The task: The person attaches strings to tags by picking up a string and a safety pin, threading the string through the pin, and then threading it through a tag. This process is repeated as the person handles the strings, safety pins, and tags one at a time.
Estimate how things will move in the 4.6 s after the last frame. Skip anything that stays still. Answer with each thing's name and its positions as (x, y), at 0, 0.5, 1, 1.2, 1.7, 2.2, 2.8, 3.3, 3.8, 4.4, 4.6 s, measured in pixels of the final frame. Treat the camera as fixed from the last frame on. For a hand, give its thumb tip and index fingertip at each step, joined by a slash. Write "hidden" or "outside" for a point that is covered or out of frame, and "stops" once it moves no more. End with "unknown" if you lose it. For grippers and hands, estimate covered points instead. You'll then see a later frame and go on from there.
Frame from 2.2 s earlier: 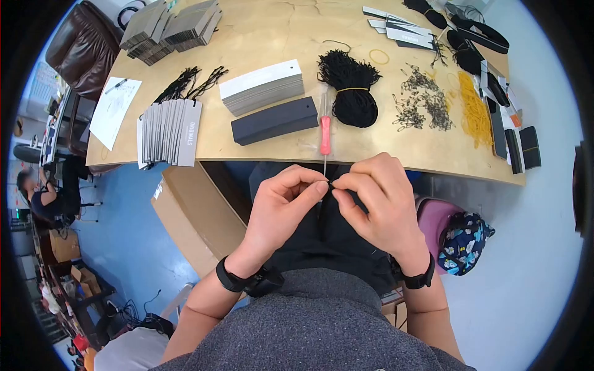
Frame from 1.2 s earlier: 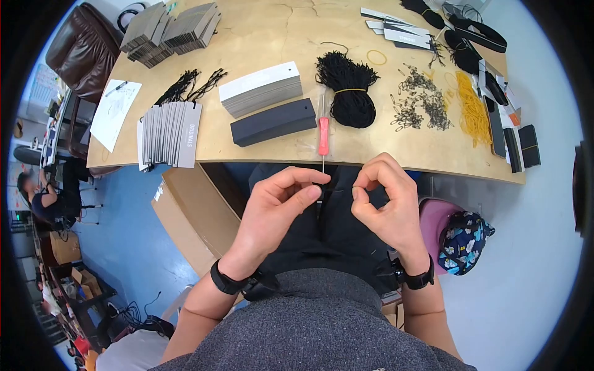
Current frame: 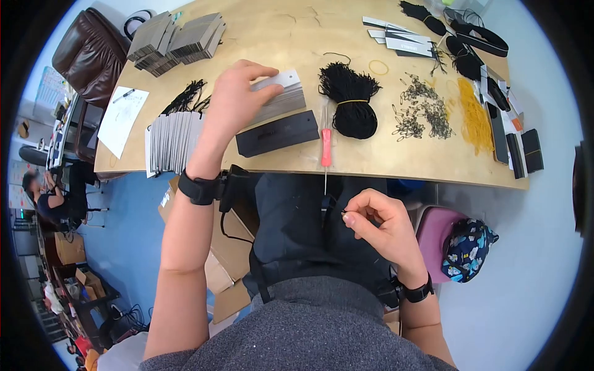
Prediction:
light grey paper tag: (265, 83) (280, 123) (279, 121) (281, 124) (286, 150) (306, 196) (309, 192) (315, 202) (301, 216) (299, 209) (298, 206)
black string: (334, 205) (335, 207) (334, 210) (334, 211) (338, 207) (336, 208) (330, 206) (330, 205) (325, 208) (319, 211) (317, 209)
left hand: (276, 89)/(272, 74) (290, 130)/(286, 112) (291, 128)/(287, 109) (290, 130)/(287, 113) (293, 158)/(291, 134) (311, 205)/(313, 187) (317, 203)/(322, 189) (314, 207)/(318, 197) (309, 223)/(317, 210) (307, 215)/(311, 206) (304, 211)/(309, 200)

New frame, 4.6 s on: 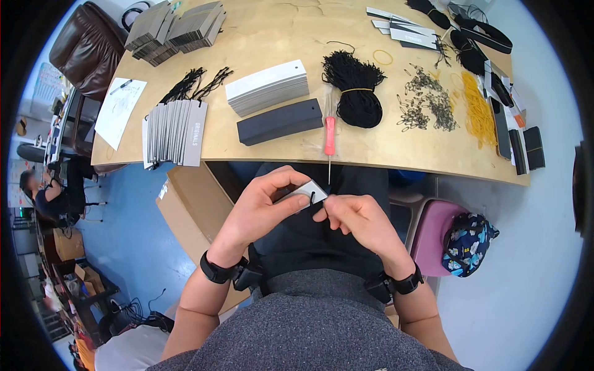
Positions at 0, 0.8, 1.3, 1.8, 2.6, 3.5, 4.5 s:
light grey paper tag: (302, 196) (306, 203) (299, 210) (241, 151) (196, 132) stops
black string: (320, 199) (351, 189) (361, 199) (277, 115) (213, 83) stops
black string: hidden hidden hidden hidden (361, 122) (360, 144) (348, 180)
left hand: (308, 201)/(313, 190) (315, 207)/(321, 188) (306, 215)/(321, 190) (238, 152)/(238, 119) (254, 152)/(260, 134) (331, 152)/(350, 156) (334, 171)/(347, 180)
right hand: (319, 221)/(321, 215) (362, 187)/(359, 187) (383, 194)/(382, 200) (370, 182)/(352, 179) (366, 132)/(369, 126) (362, 157)/(368, 153) (367, 187)/(368, 178)

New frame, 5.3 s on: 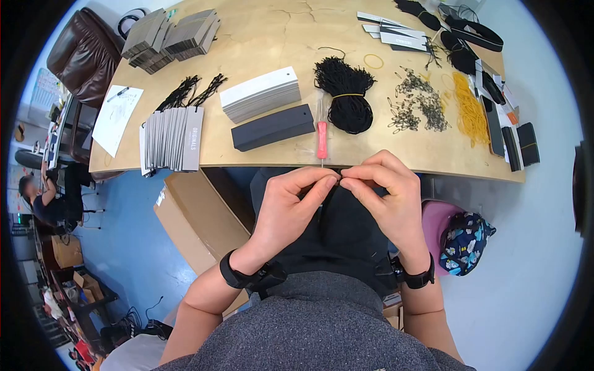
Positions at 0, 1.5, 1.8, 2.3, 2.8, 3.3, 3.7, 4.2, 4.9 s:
black string: (339, 177) (331, 177) (332, 178) (332, 178) (329, 181) (324, 186) (326, 191) (324, 199) (322, 185)
small metal safety pin: hidden (379, 153) (345, 177) (337, 177) (341, 179) (332, 181) (327, 191) hidden hidden
left hand: (330, 180)/(334, 175) (325, 179)/(328, 179) (326, 180)/(327, 178) (326, 180)/(328, 178) (322, 182)/(326, 180) (310, 190)/(318, 187) (319, 194)/(322, 183) (318, 195)/(324, 195) (313, 195)/(314, 191)
right hand: (346, 183)/(351, 172) (378, 157)/(381, 156) (350, 170)/(356, 169) (343, 176)/(347, 171) (347, 185)/(352, 179) (339, 185)/(345, 182) (333, 196)/(339, 190) (337, 197)/(330, 184) (334, 193)/(331, 184)

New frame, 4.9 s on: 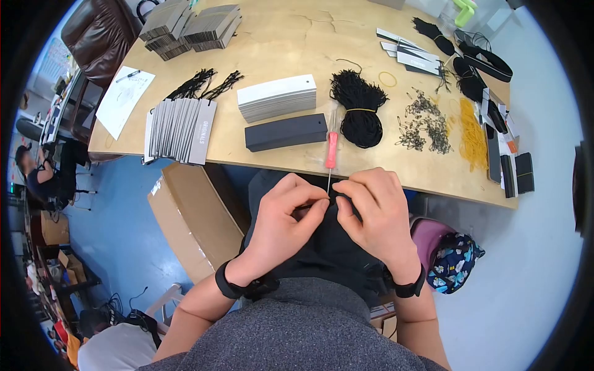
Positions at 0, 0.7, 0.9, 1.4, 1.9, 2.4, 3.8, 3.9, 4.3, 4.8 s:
light grey paper tag: (277, 89) (277, 89) (277, 89) (277, 89) (277, 89) (283, 85) (291, 125) (291, 124) (292, 120) (304, 194)
black string: (331, 194) (332, 203) (337, 204) (347, 202) (330, 213) (334, 210) (333, 221) (332, 221) (332, 222) (331, 227)
small metal safety pin: hidden (332, 203) (340, 204) (360, 201) hidden hidden hidden hidden hidden hidden
left hand: (321, 203)/(322, 199) (324, 208)/(329, 198) (328, 210)/(335, 203) (322, 207)/(331, 200) (318, 206)/(326, 190) (292, 87)/(293, 69) (302, 130)/(300, 112) (303, 131)/(301, 113) (305, 133)/(303, 113) (314, 207)/(319, 184)
right hand: (342, 203)/(342, 194) (335, 207)/(344, 202) (340, 210)/(347, 205) (359, 207)/(364, 203) (336, 219)/(336, 184) (346, 214)/(347, 215) (341, 228)/(343, 226) (339, 229)/(342, 227) (340, 231)/(342, 229) (342, 234)/(344, 231)

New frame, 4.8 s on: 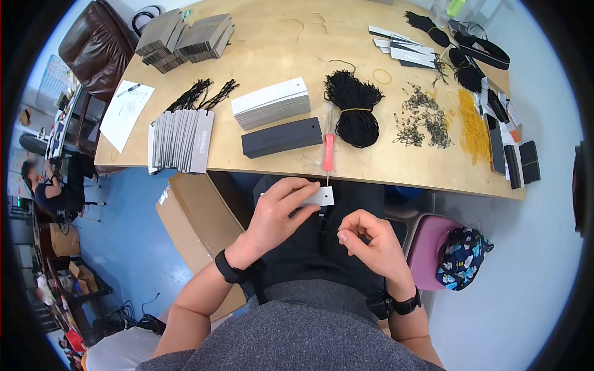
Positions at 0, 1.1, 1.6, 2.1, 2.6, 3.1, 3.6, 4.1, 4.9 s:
light grey paper tag: (303, 197) (309, 217) (300, 220) (298, 215) (301, 212) (298, 224) (287, 237) (195, 108) (193, 141)
black string: (330, 228) (329, 215) (326, 209) (321, 217) (321, 222) (349, 218) (367, 217) (200, 67) (212, 96)
left hand: (313, 209)/(316, 187) (313, 223)/(320, 212) (306, 225)/(318, 214) (304, 223)/(312, 212) (307, 220)/(314, 208) (305, 229)/(319, 208) (289, 242)/(311, 223) (193, 107)/(190, 74) (222, 158)/(227, 137)
right hand: (341, 235)/(343, 232) (334, 221)/(333, 220) (335, 202)/(332, 194) (331, 221)/(337, 235) (317, 226)/(317, 222) (364, 217)/(358, 220) (391, 211)/(381, 215) (368, 227)/(344, 217) (359, 153)/(362, 148)

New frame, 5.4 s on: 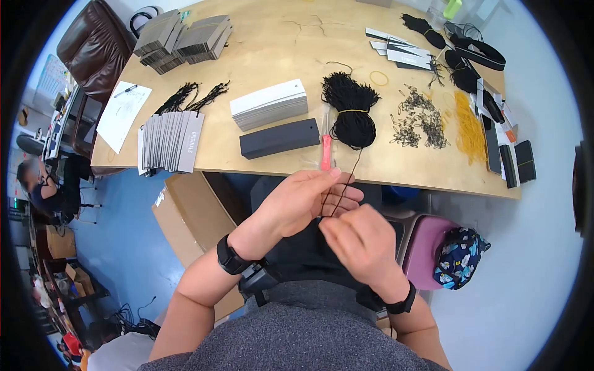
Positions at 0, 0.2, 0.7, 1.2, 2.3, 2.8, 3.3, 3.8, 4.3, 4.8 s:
black string: (344, 188) (335, 191) (333, 206) (337, 196) (332, 198) (336, 197) stops
small metal safety pin: hidden hidden hidden hidden (415, 146) (412, 151) (359, 190) (342, 196) (342, 196) (338, 193)
left hand: (337, 168)/(354, 180) (336, 177)/(349, 183) (327, 204)/(336, 209) (326, 199)/(336, 197) (327, 199)/(330, 196) (331, 198)/(334, 196) (333, 195)/(336, 193) (332, 196)/(334, 195) stops
right hand: (334, 229)/(333, 219) (315, 258)/(313, 250) (359, 187)/(357, 181) (346, 205)/(348, 196) (418, 150)/(420, 147) (416, 153)/(417, 153) (365, 184)/(371, 177) (347, 191)/(353, 188) (348, 192)/(352, 190) (345, 197)/(349, 187)

